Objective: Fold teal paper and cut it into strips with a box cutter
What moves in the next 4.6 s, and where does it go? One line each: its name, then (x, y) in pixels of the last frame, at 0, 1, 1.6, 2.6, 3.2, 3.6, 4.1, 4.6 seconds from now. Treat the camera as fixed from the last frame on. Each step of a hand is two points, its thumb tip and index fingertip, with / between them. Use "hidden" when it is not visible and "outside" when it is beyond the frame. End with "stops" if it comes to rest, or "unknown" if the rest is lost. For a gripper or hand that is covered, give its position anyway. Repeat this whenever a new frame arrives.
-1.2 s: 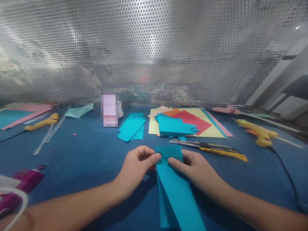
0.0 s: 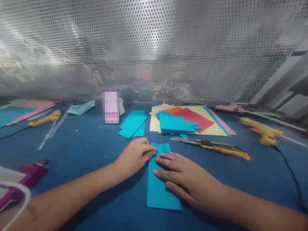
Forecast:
left hand: (154, 151)/(157, 153) (153, 203)/(155, 158) (157, 198)/(154, 161) (157, 198)/(156, 156) (158, 196)/(155, 152) (161, 199)/(153, 154) (159, 200)/(152, 153) (162, 198)/(154, 155)

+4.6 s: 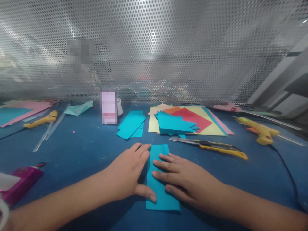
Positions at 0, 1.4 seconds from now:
left hand: (160, 202)/(152, 157) (159, 190)/(158, 157)
right hand: (165, 189)/(152, 177) (175, 206)/(167, 192)

